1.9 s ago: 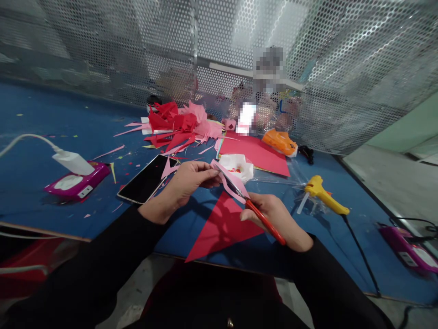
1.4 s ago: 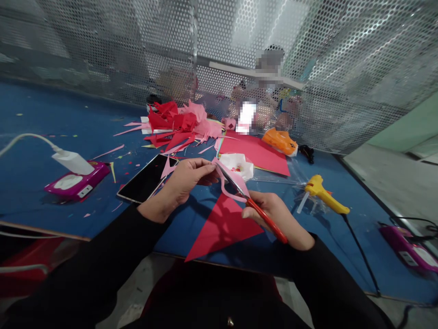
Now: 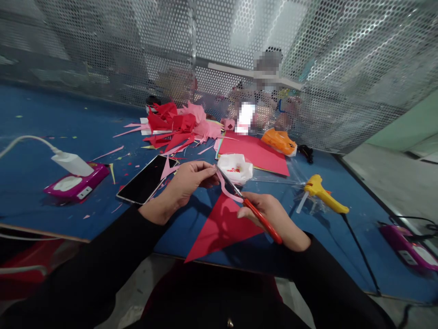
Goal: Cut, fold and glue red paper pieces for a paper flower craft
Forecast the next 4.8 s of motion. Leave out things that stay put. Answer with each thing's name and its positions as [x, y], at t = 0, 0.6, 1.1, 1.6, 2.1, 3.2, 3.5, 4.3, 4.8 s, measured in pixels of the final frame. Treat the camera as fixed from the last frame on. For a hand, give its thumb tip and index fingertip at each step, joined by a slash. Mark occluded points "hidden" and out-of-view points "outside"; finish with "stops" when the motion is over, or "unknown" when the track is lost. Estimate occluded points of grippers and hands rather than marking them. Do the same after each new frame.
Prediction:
red and yellow handled scissors: [245, 200] [263, 176] [261, 179] [265, 178] [264, 177] [248, 194] [243, 197] [241, 198] [262, 178]
long pink paper strip: [227, 185] [232, 200] [252, 210] [253, 207] [252, 207] [216, 169] stops
pointed pink paper offcut: hidden [215, 194] [215, 194] [216, 196] [192, 154] stops
left hand: [220, 168]/[217, 176] [225, 169]/[220, 175] [224, 176]/[225, 178] [214, 193]/[208, 192] [231, 167]/[230, 168] [223, 169]/[217, 171] [221, 172]/[215, 173] [219, 172]/[216, 174] [222, 170]/[219, 168]
right hand: [232, 209]/[241, 212] [247, 189]/[247, 176] [246, 191]/[247, 179] [249, 191]/[249, 179] [247, 189]/[251, 174] [235, 206]/[237, 184] [231, 207]/[233, 190] [231, 204]/[232, 195] [250, 183]/[250, 176]

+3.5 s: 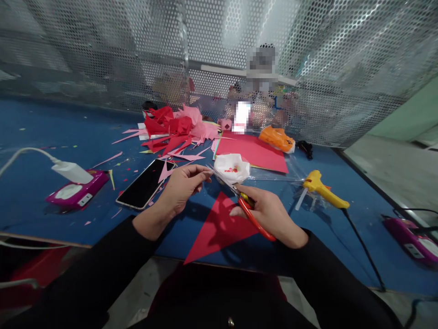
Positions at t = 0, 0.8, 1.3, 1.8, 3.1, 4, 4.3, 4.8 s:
red and yellow handled scissors: [240, 196] [238, 198] [258, 177] [260, 177] [267, 178] [266, 198] [260, 202] [256, 202]
long pink paper strip: [209, 172] [209, 171] [211, 169] [221, 169] [217, 167] [227, 174] stops
left hand: [216, 173]/[211, 175] [214, 173]/[211, 175] [217, 171]/[215, 169] [225, 184]/[226, 182] [219, 167]/[217, 166] [230, 174]/[227, 175] [230, 175]/[230, 178] [230, 177]/[231, 180]
right hand: [228, 207]/[230, 190] [228, 205]/[229, 195] [246, 182]/[247, 175] [250, 176]/[247, 176] [262, 180]/[255, 176] [256, 207]/[253, 192] [252, 213]/[250, 205] [251, 213]/[246, 204]

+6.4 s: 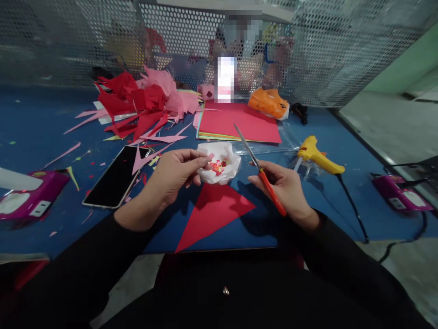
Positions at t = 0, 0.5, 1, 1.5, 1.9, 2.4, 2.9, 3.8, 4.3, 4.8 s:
red and yellow handled scissors: [259, 167] [257, 168] [258, 169] [244, 182] stops
right hand: [247, 179]/[249, 169] [245, 179]/[247, 172] [245, 179]/[247, 168] [236, 198]/[234, 178] [239, 196]/[234, 179] [239, 194]/[234, 181] [240, 196]/[235, 182] [238, 201]/[238, 179] [239, 197]/[236, 179] [241, 193]/[236, 179]

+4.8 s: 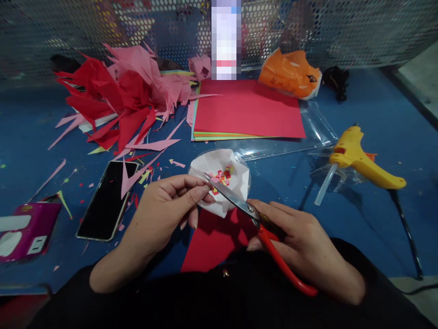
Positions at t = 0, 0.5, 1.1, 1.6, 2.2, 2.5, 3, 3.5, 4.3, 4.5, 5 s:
left hand: [209, 187]/[210, 193] [209, 186]/[209, 194] [204, 182]/[206, 186] [205, 184]/[206, 187] [208, 185]/[208, 189] [208, 187]/[207, 193] [206, 186]/[207, 191] [205, 186]/[206, 189] [208, 187]/[208, 191] [207, 187]/[207, 190] [207, 185]/[206, 185]
right hand: [249, 240]/[242, 205] [247, 241]/[242, 207] [243, 250]/[243, 204] [243, 251]/[243, 206] [250, 239]/[244, 207] [248, 243]/[244, 208] [245, 248]/[243, 211] [241, 253]/[244, 207] [249, 244]/[245, 207] [248, 245]/[245, 206] [247, 241]/[246, 207]

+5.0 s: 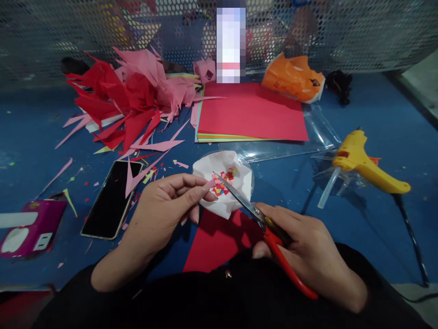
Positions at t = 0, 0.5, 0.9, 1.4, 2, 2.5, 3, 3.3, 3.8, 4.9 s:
right hand: [250, 242]/[249, 209] [244, 251]/[249, 208] [249, 248]/[248, 209] [251, 244]/[249, 209] [251, 251]/[249, 211] [245, 261]/[250, 212] [244, 261]/[249, 210] [246, 260]/[249, 209] [247, 254]/[248, 210] [247, 252]/[248, 211]

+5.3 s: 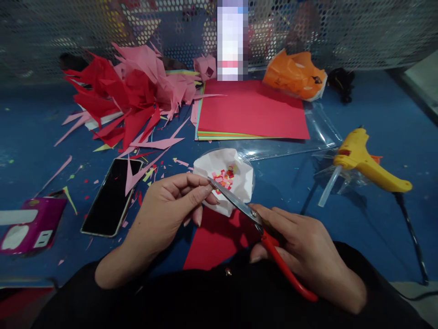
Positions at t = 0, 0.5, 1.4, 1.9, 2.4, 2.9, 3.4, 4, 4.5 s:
red and yellow handled scissors: [257, 219] [270, 216] [277, 219] [274, 220] [276, 219] [281, 209] [269, 179] [254, 169] [257, 207]
small pink paper scrap: [181, 162] [181, 162] [179, 165] [182, 167] [172, 164] [201, 174] [202, 192] [201, 188] [200, 183]
left hand: [213, 187]/[212, 188] [146, 153]/[144, 157] [182, 178]/[181, 183] [185, 174]/[188, 175] [181, 167]/[182, 172] [202, 175]/[211, 175] [198, 194]/[200, 191] [175, 190]/[186, 212] [197, 190]/[203, 188]
right hand: [248, 250]/[247, 209] [285, 271]/[255, 208] [289, 263]/[258, 208] [282, 262]/[256, 211] [278, 257]/[256, 210] [280, 234]/[259, 204] [259, 178]/[259, 188] [231, 185]/[237, 167] [240, 238]/[238, 196]

